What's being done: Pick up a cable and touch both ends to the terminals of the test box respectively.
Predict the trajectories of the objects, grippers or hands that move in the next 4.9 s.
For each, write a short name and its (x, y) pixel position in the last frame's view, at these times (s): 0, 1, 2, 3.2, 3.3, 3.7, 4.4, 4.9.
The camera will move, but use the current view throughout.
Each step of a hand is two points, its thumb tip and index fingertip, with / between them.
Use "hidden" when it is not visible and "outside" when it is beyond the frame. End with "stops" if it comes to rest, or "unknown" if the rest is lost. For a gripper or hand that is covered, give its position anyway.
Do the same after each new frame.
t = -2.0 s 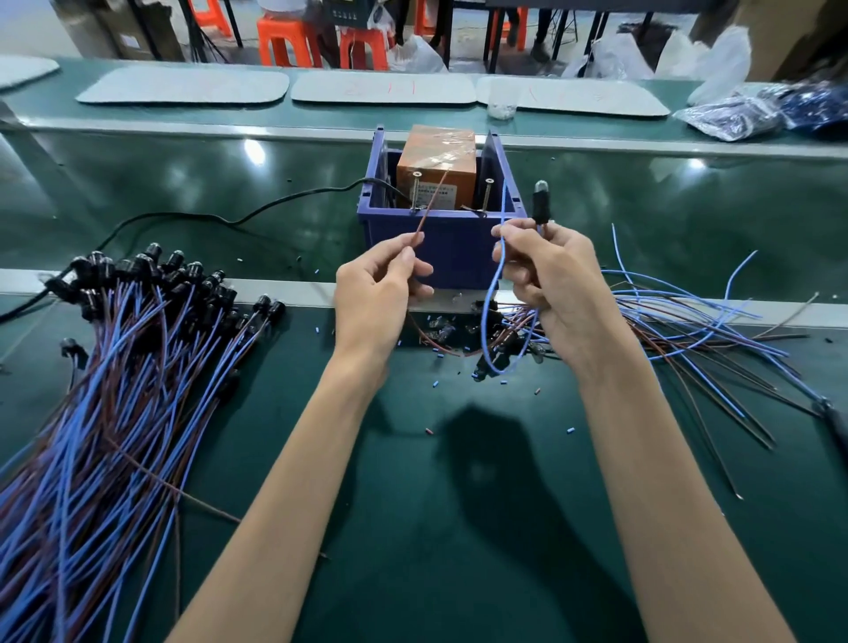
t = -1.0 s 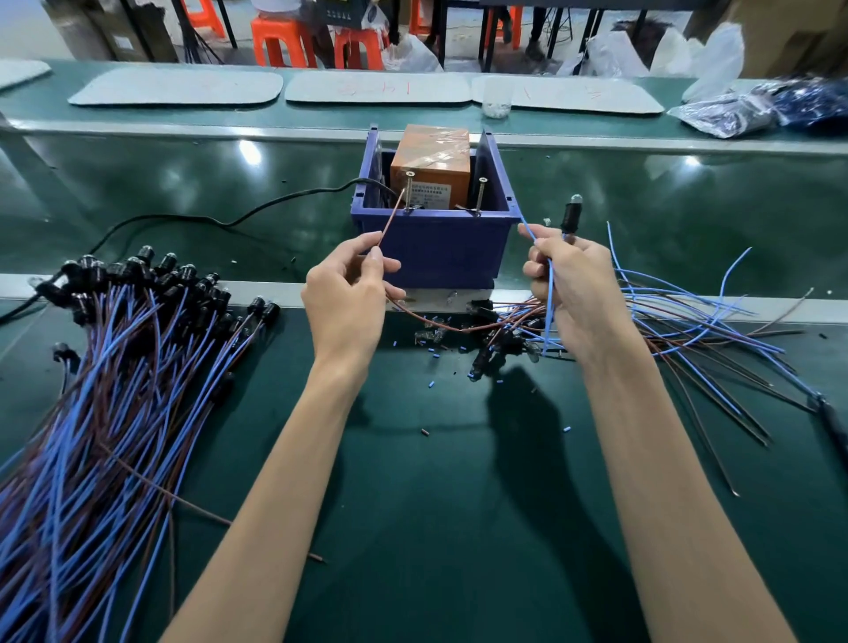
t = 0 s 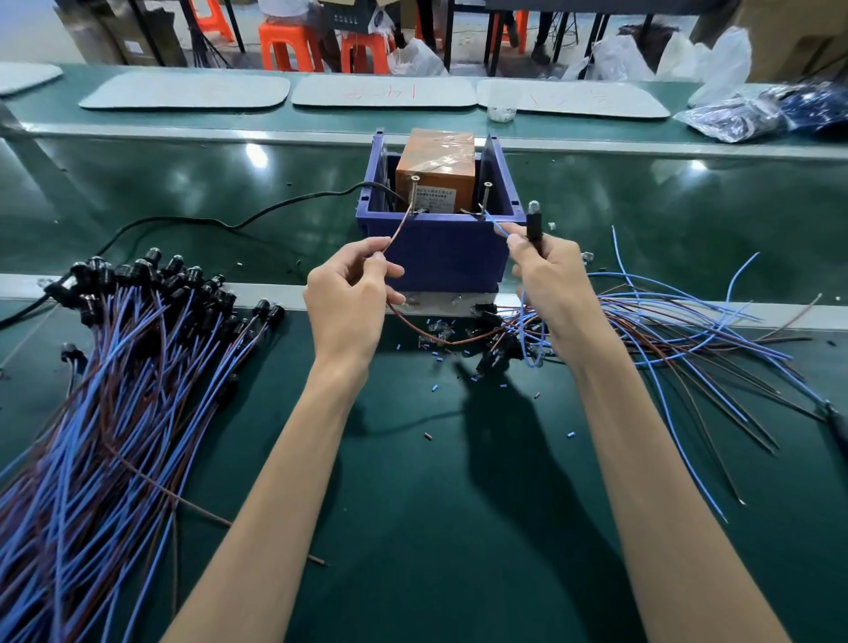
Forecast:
blue and brown cable with bulb: (510, 326) (521, 325) (500, 339) (615, 194) (625, 180) (602, 308) hidden hidden
blue and brown cable with bulb: (219, 373) (219, 373) (219, 373) (194, 411) (194, 408) (241, 376) (450, 291) (518, 328)
left hand: (370, 255)/(393, 240) (381, 259)/(404, 246) (388, 271)/(408, 268) (267, 330)/(266, 314) (271, 327)/(267, 312) (348, 293)/(349, 286) (421, 282)/(465, 300) (330, 274)/(366, 254)
right hand: (515, 235)/(494, 223) (525, 238)/(499, 226) (531, 227)/(511, 265) unknown

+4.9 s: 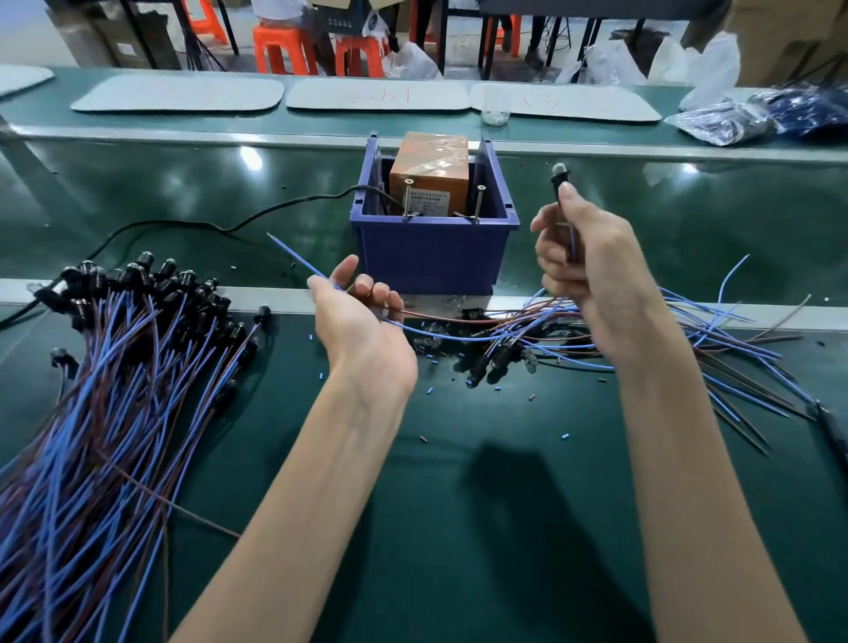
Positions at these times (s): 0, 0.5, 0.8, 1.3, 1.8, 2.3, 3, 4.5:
blue and brown cable with bulb: (510, 331) (526, 350) (520, 360) (497, 359) (517, 322) (538, 319) (517, 314) (514, 323)
left hand: (324, 278)/(360, 257) (429, 229)/(471, 239) (466, 276)/(480, 241) (445, 248)/(461, 263) (404, 265)/(408, 220) (389, 240)/(392, 246) (391, 261)/(380, 236) (408, 277)/(412, 244)
right hand: (555, 189)/(534, 233) (500, 221)/(493, 244) (483, 225)/(480, 240) (495, 223)/(502, 229) (516, 220)/(500, 218) (526, 236)/(516, 212) (523, 238)/(515, 228) (509, 248)/(497, 233)

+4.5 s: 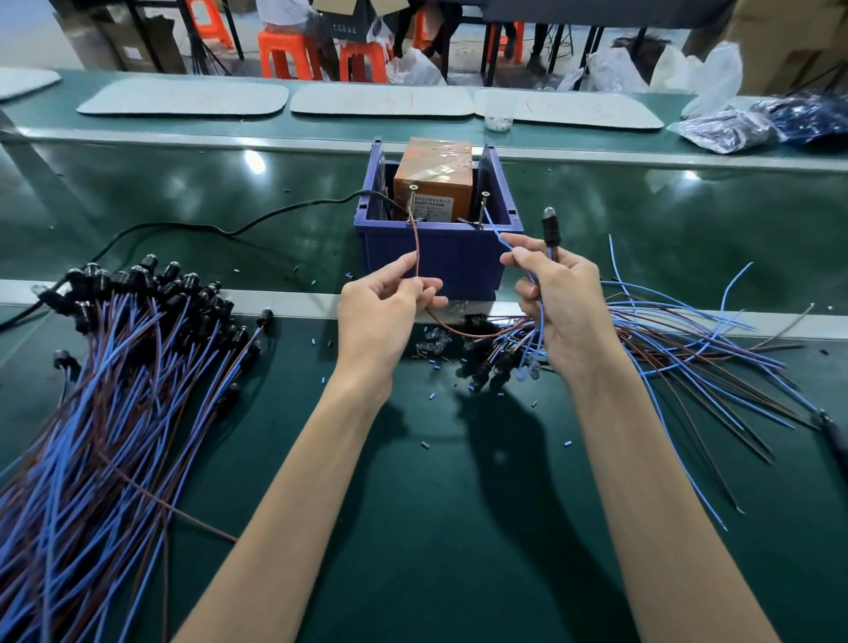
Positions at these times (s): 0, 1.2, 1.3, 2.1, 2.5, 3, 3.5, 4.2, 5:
blue and brown cable with bulb: (519, 331) (523, 336) (523, 336) (531, 286) (635, 220) (621, 260) hidden hidden hidden
blue and brown cable with bulb: hidden hidden hidden (184, 403) (179, 414) (199, 385) (274, 420) (431, 290) (519, 374)
left hand: (411, 282)/(416, 250) (393, 274)/(392, 242) (390, 274)/(390, 241) (288, 327)/(282, 304) (260, 338)/(256, 300) (280, 294)/(289, 275) (421, 267)/(424, 247) (375, 286)/(425, 296) (403, 245)/(434, 264)
right hand: (512, 255)/(502, 240) (509, 262)/(509, 255) (509, 261)/(507, 256) (587, 199)/(547, 222) (670, 145)/(631, 128) (544, 285)/(530, 275) (444, 286)/(425, 281) (515, 180)/(477, 238) (508, 211)/(502, 239)

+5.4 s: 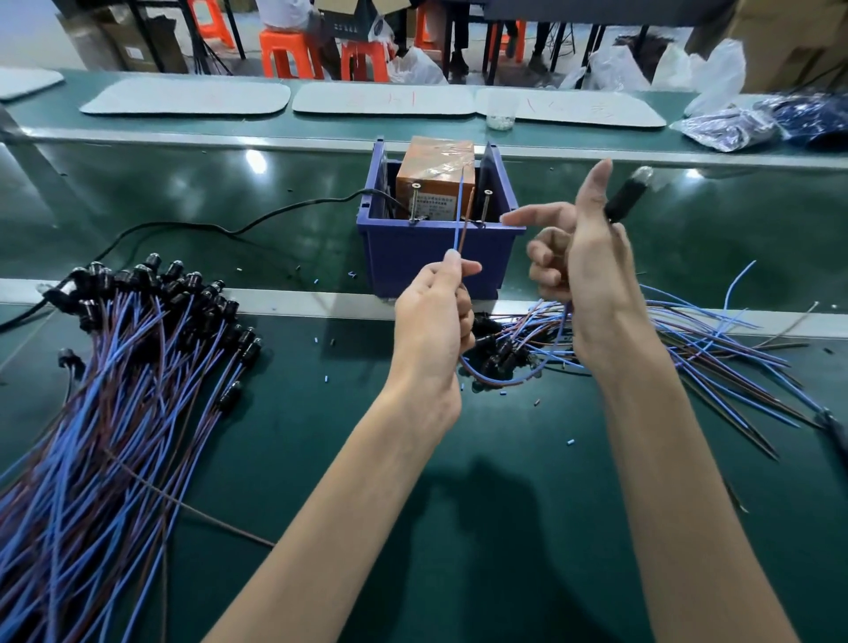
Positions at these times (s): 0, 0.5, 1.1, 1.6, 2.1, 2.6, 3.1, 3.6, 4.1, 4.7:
blue and brown cable with bulb: (519, 379) (518, 392) (520, 354) (523, 348) (517, 339) stops
left hand: (452, 256)/(478, 272) (463, 258)/(486, 275) (400, 253)/(402, 233) (394, 268)/(395, 229) (396, 254)/(400, 246) (390, 266)/(398, 243) (389, 265)/(401, 244) (383, 266)/(404, 243) (381, 265)/(407, 244) (383, 261)/(413, 241)
right hand: (596, 163)/(500, 227) (468, 248)/(456, 259) (531, 223)/(522, 223) (551, 249)/(532, 222) (540, 248)/(527, 228) (534, 245)/(518, 226) (529, 254)/(512, 233) (529, 258)/(510, 238) (529, 261)/(506, 243) (527, 260)/(503, 243)

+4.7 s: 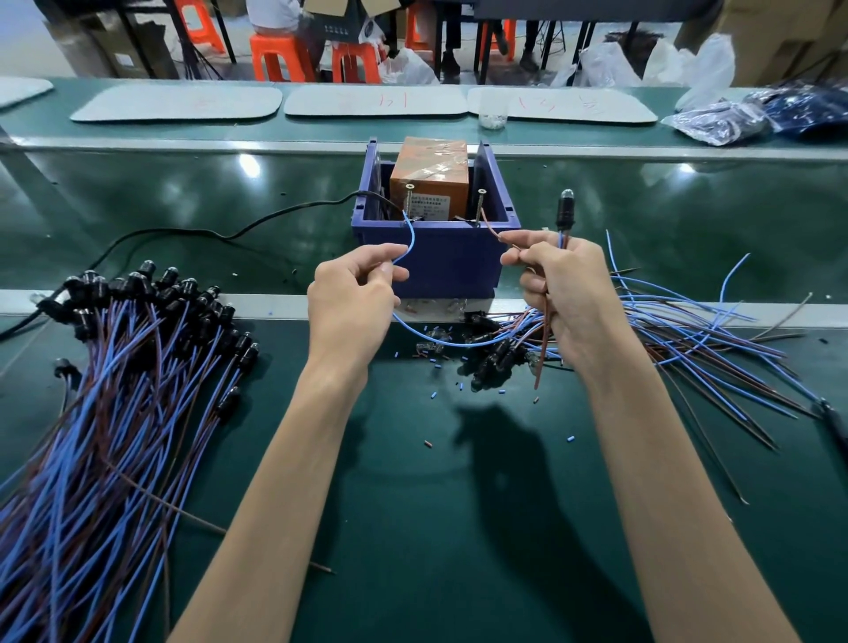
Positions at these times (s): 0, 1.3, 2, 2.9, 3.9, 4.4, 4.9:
blue and brown cable with bulb: (513, 334) (519, 335) (519, 335) (500, 359) (738, 162) (604, 293) hidden
blue and brown cable with bulb: hidden hidden hidden hidden (170, 422) (171, 421) (281, 415)
left hand: (378, 264)/(408, 243) (394, 263)/(422, 242) (392, 260)/(422, 239) (375, 320)/(385, 320) (262, 343)/(282, 337) (279, 334)/(284, 331) (419, 277)/(423, 266)
right hand: (523, 259)/(498, 242) (537, 254)/(518, 236) (531, 254)/(512, 236) (549, 217)/(501, 263) (740, 106)/(720, 88) (537, 333)/(527, 334) (488, 312)/(473, 277)

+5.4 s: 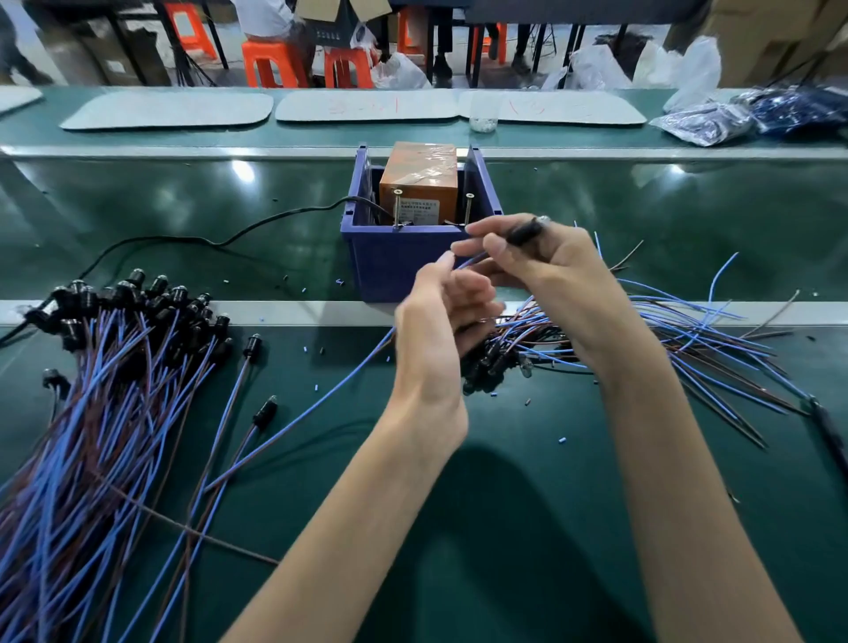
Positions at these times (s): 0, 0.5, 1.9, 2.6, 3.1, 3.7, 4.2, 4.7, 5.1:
blue and brown cable with bulb: (378, 347) (482, 310) (517, 373) (498, 350) (492, 346) stops
left hand: (447, 256)/(490, 280) (322, 310)/(360, 286) (461, 255)/(471, 272) (366, 256)/(382, 236) (368, 270)/(380, 245) (367, 270)/(375, 250) (361, 277)/(383, 254) stops
right hand: (485, 245)/(468, 237) (550, 194)/(523, 214) (475, 251)/(474, 254) (536, 247)/(506, 224) (537, 256)/(513, 226) (520, 266)/(499, 234) (517, 271)/(493, 239) (517, 264)/(494, 241) (515, 258)/(499, 240)

